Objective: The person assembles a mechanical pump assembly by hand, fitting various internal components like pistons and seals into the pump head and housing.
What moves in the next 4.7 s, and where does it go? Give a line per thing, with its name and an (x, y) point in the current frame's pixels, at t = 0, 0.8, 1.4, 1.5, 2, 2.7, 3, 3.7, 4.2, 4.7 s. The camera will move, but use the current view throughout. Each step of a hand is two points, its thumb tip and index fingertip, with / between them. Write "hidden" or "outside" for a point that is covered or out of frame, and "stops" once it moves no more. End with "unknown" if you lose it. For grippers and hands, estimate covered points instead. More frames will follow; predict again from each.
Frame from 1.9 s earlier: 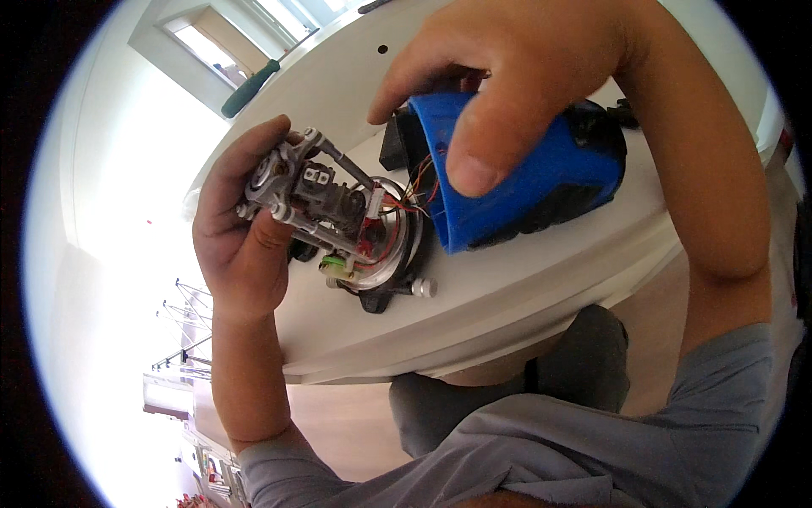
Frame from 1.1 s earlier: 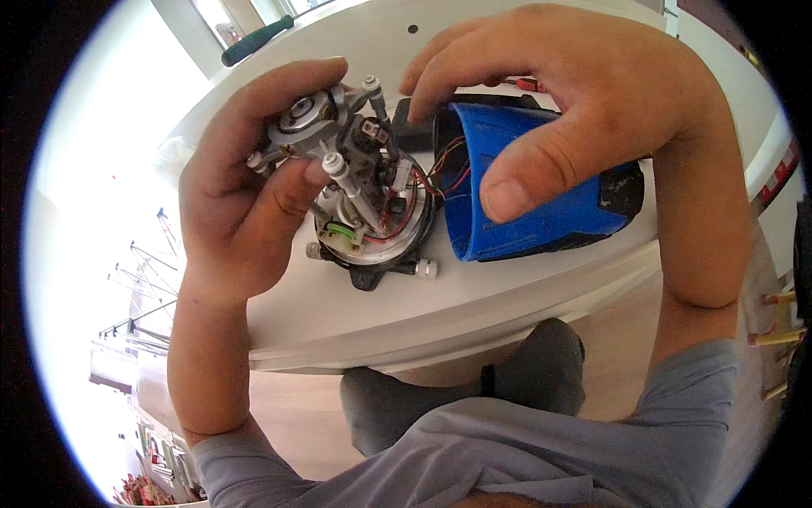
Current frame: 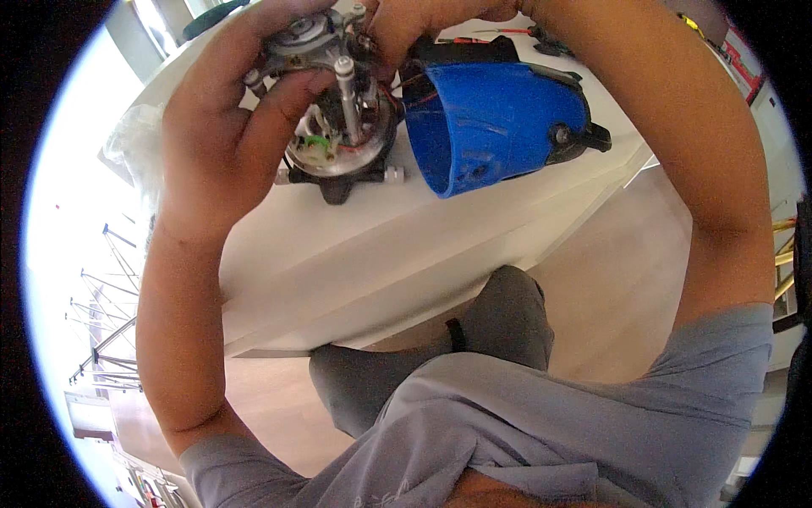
metal mechanism assembly with round black base: (330, 104) (326, 83) (315, 87) (312, 96) (313, 110) (305, 119) (298, 142) (310, 143) (318, 142) (324, 142)
blue and black plastic housing: (497, 121) (497, 121) (497, 121) (497, 121) (461, 107) (410, 138) stops
left hand: (280, 78)/(299, 7) (301, 63)/(318, 0) (341, 161)/(367, 119) (349, 173)/(376, 146) (334, 208)/(363, 174) (283, 157)/(235, 69) (273, 90)/(279, 61) (274, 82)/(287, 57) stops
right hand: (389, 73)/(392, 69) (369, 53)/(366, 61) (357, 74)/(351, 72) (358, 73)/(355, 72) (496, 115)/(404, 49) (442, 87)/(401, 65) (388, 76)/(395, 82) (361, 90)/(357, 84) (349, 93)/(352, 89) (354, 98)/(357, 89)

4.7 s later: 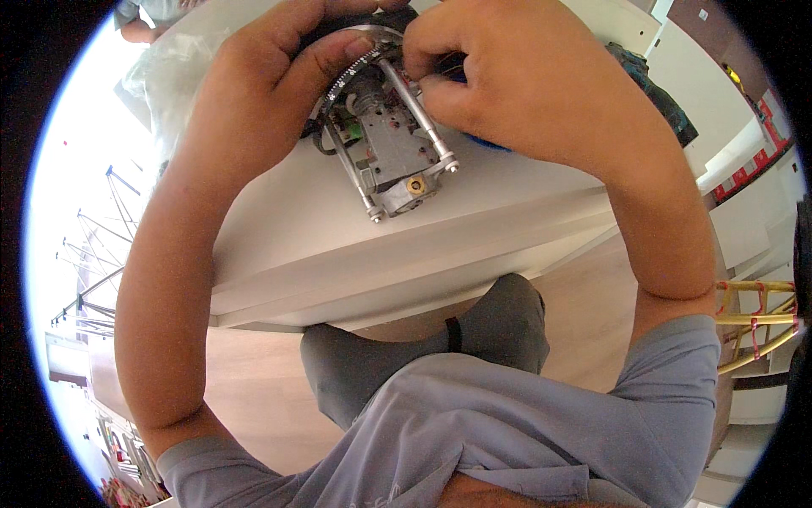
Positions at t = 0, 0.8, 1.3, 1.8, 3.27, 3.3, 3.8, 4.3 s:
metal mechanism assembly with round black base: (383, 121) (375, 123) (380, 120) (378, 122) (373, 125) (372, 125) (370, 121) (365, 124)
left hand: (341, 40)/(359, 19) (335, 39)/(353, 14) (335, 41)/(351, 12) (332, 44)/(351, 16) (317, 47)/(339, 19) (317, 47)/(339, 20) (310, 65)/(343, 36) (333, 70)/(366, 54)

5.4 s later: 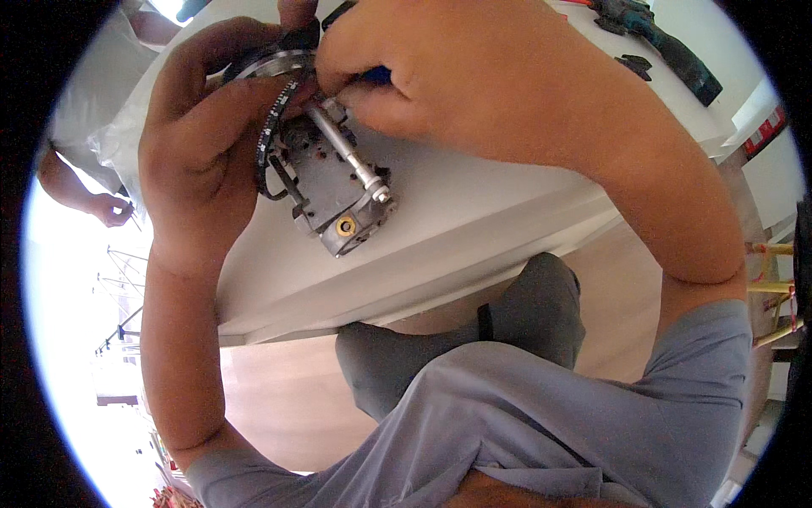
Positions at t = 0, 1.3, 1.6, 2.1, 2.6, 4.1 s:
left hand: (265, 102)/(280, 81) (273, 103)/(285, 82) (277, 103)/(291, 84) (273, 98)/(292, 78) (266, 100)/(286, 83) (253, 125)/(284, 97)
right hand: (370, 78)/(371, 62) (358, 86)/(366, 73) (359, 79)/(364, 70) (372, 71)/(376, 59) (389, 54)/(384, 50) (351, 79)/(357, 63)

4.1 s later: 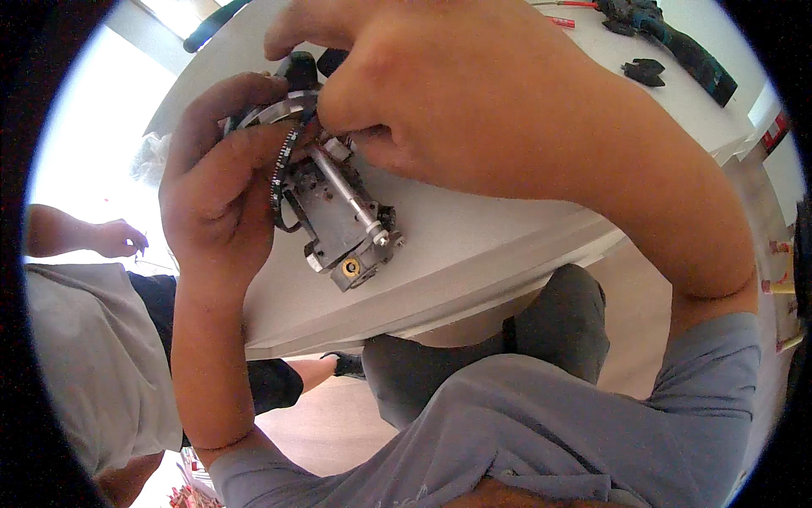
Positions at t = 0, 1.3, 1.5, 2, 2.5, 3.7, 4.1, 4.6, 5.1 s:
metal mechanism assembly with round black base: (324, 188) (330, 182) (328, 183) (330, 192) (314, 198) (282, 191) (278, 171) (282, 168) (277, 161)
left hand: (265, 156)/(292, 129) (285, 142)/(302, 125) (284, 144)/(299, 127) (284, 152)/(297, 138) (272, 160)/(283, 148) (256, 224)/(215, 182) (256, 237)/(221, 175) (269, 218)/(226, 168) (265, 232)/(211, 173)
right hand: (353, 109)/(359, 91) (362, 122)/(362, 102) (359, 117)/(359, 99) (358, 127)/(353, 116) (334, 130)/(335, 114) outside outside outside/(474, 5) (544, 27)/(545, 21)

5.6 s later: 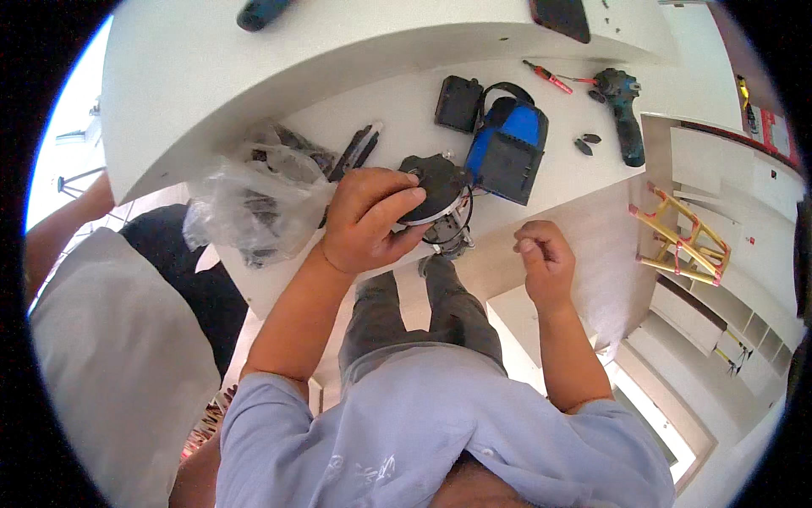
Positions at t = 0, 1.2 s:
left hand: (420, 218)/(417, 195) (398, 216)/(391, 184)
right hand: (525, 241)/(521, 238) (472, 229)/(461, 228)

